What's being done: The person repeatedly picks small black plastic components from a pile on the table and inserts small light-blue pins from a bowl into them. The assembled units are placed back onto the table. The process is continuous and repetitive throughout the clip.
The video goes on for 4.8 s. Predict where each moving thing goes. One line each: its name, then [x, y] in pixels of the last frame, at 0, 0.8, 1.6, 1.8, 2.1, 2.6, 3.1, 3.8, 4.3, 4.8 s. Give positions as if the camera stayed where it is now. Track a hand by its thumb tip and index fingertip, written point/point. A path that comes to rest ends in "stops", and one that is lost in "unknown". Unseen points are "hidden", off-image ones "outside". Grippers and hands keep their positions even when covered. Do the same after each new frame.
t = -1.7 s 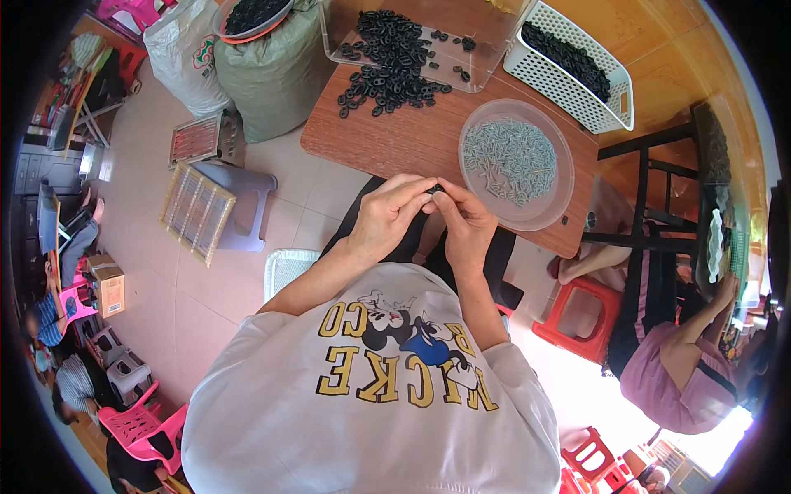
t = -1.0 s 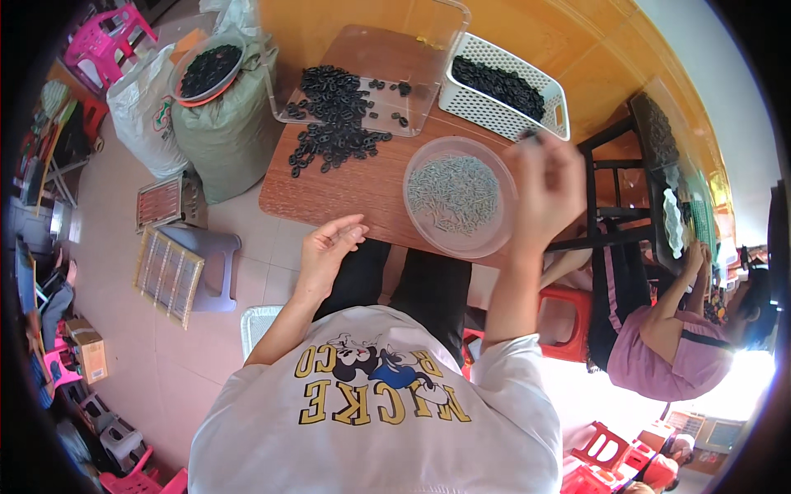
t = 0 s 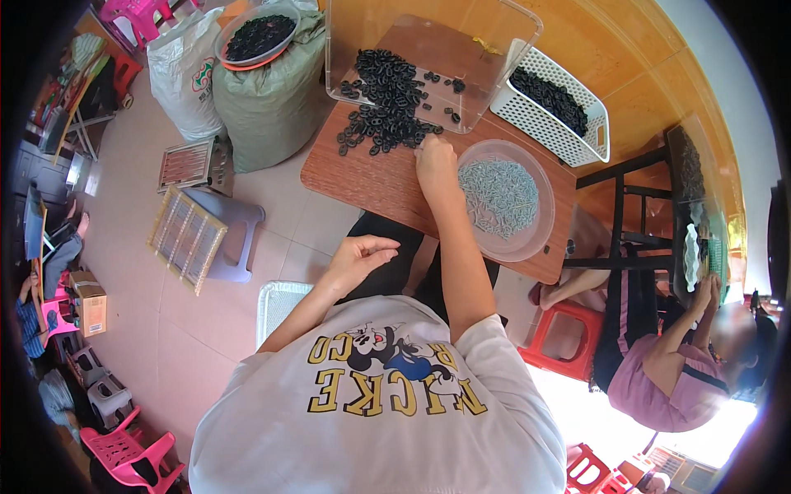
black oval plastic component: hidden hidden [451, 245] [455, 245] [484, 255] [488, 268] [491, 269] [459, 237] [455, 240] [451, 237]
small light-blue pin: hidden hidden hidden hidden hidden hidden [490, 191] [450, 236] [450, 240] hidden
left hand: [390, 254]/[396, 246] [438, 231]/[446, 244] [443, 246]/[446, 243] [449, 249]/[452, 246] [463, 221]/[465, 215] [474, 202]/[472, 196] [484, 195]/[484, 192] [441, 228]/[448, 228] [445, 234]/[449, 237] [440, 232]/[443, 219]
right hand: [420, 148]/[426, 144] [460, 248]/[460, 237] [453, 252]/[453, 245] [459, 252]/[459, 247] [488, 261]/[486, 255] [495, 272]/[493, 266] [497, 272]/[496, 266] [460, 244]/[462, 233] [455, 247]/[456, 238] [450, 245]/[452, 235]

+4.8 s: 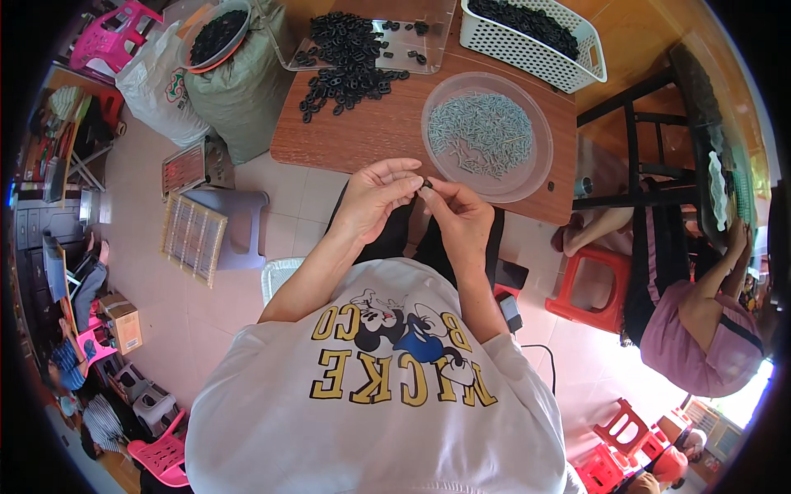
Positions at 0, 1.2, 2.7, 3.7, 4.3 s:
black oval plastic component: [426, 183] [409, 192] [409, 198] [411, 174] [417, 176]
small light-blue pin: hidden hidden [403, 198] [411, 167] hidden
black oval plastic component: hidden hidden [307, 116] [405, 158] [416, 165]
left hand: [412, 180]/[416, 165] [400, 191]/[402, 170] [314, 119]/[305, 113] [388, 160]/[393, 152] [406, 172]/[408, 160]
right hand: [426, 192]/[428, 181] [411, 197]/[412, 192] [411, 204]/[410, 194] [420, 176]/[417, 170] [423, 177]/[422, 170]

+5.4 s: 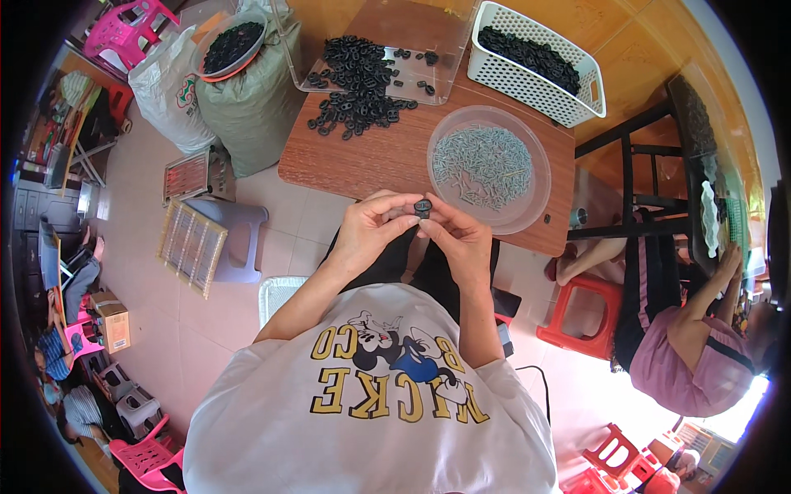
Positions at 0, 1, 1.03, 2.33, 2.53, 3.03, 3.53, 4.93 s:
left hand: [414, 223]/[420, 199] [415, 229]/[424, 206] [414, 228]/[425, 205] [411, 227]/[420, 213] [413, 234]/[421, 215] [413, 234]/[421, 212] [412, 226]/[421, 205] [418, 226]/[425, 206]

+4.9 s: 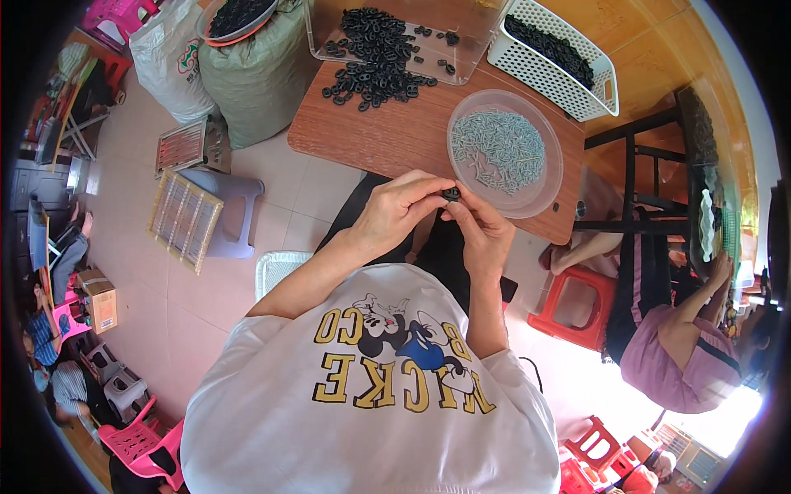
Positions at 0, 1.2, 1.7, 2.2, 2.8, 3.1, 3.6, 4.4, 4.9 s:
black oval plastic component: hidden hidden hidden hidden [440, 177] [454, 194] [487, 217] [504, 245] [507, 215]
left hand: [438, 203]/[447, 184] [331, 164]/[334, 154] [343, 105]/[339, 96] [351, 102]/[349, 96] [432, 175]/[437, 172] [449, 196]/[451, 189] [480, 206]/[483, 203] [477, 159]/[477, 158] [489, 162]/[494, 160]
right hand: [451, 207]/[458, 184] [666, 103]/[686, 92] [651, 488]/[648, 442] unknown

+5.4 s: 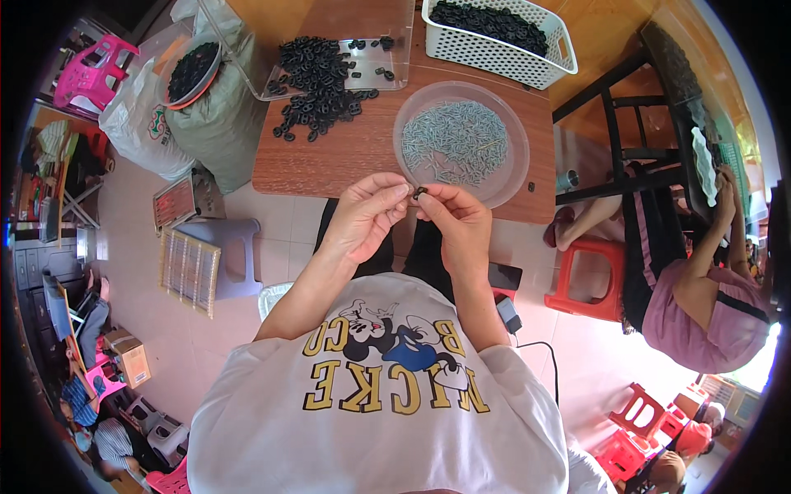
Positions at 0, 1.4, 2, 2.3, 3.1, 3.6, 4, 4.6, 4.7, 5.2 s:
black oval plastic component: [420, 191] [415, 209] [403, 204] [403, 206] [394, 212] [386, 185] [392, 190] [387, 192] stops
small light-blue pin: [412, 190] hidden [397, 204] [397, 204] [388, 211] [379, 183] [388, 185] [382, 189] [383, 190] hidden
black oval plastic component: hidden hidden hidden [299, 138] [291, 138] [355, 175] [376, 178] [375, 182] [374, 182] [383, 187]
left hand: [397, 190]/[401, 180] [404, 204]/[405, 182] [295, 136]/[284, 119] [290, 152]/[285, 126] [293, 141]/[286, 135] [342, 178]/[351, 165] [363, 185]/[367, 171] [367, 192]/[370, 175] [367, 192]/[370, 175] [376, 200]/[377, 182]
right hand: [426, 199]/[424, 186] [417, 210]/[418, 204] [405, 208]/[406, 201] [406, 210]/[406, 202] [397, 217]/[397, 209] [391, 190]/[387, 178] [398, 194]/[396, 186] [392, 196]/[391, 188] stops

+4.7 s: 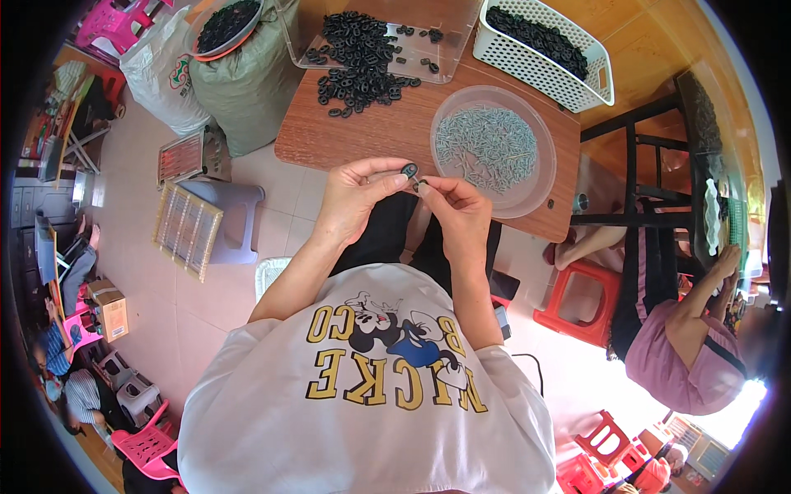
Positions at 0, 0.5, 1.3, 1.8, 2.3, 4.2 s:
black oval plastic component: [409, 170] [416, 178] [422, 185] [419, 191] [422, 186] hidden
left hand: [401, 180]/[406, 163] [407, 189]/[411, 171] [409, 203]/[419, 177] [406, 205]/[414, 181] [410, 200]/[417, 178] [361, 133]/[367, 119]
right hand: [424, 188]/[423, 180] [423, 189]/[426, 177] [423, 201]/[427, 176] [420, 203]/[422, 181] [423, 197]/[425, 178] [394, 155]/[390, 141]

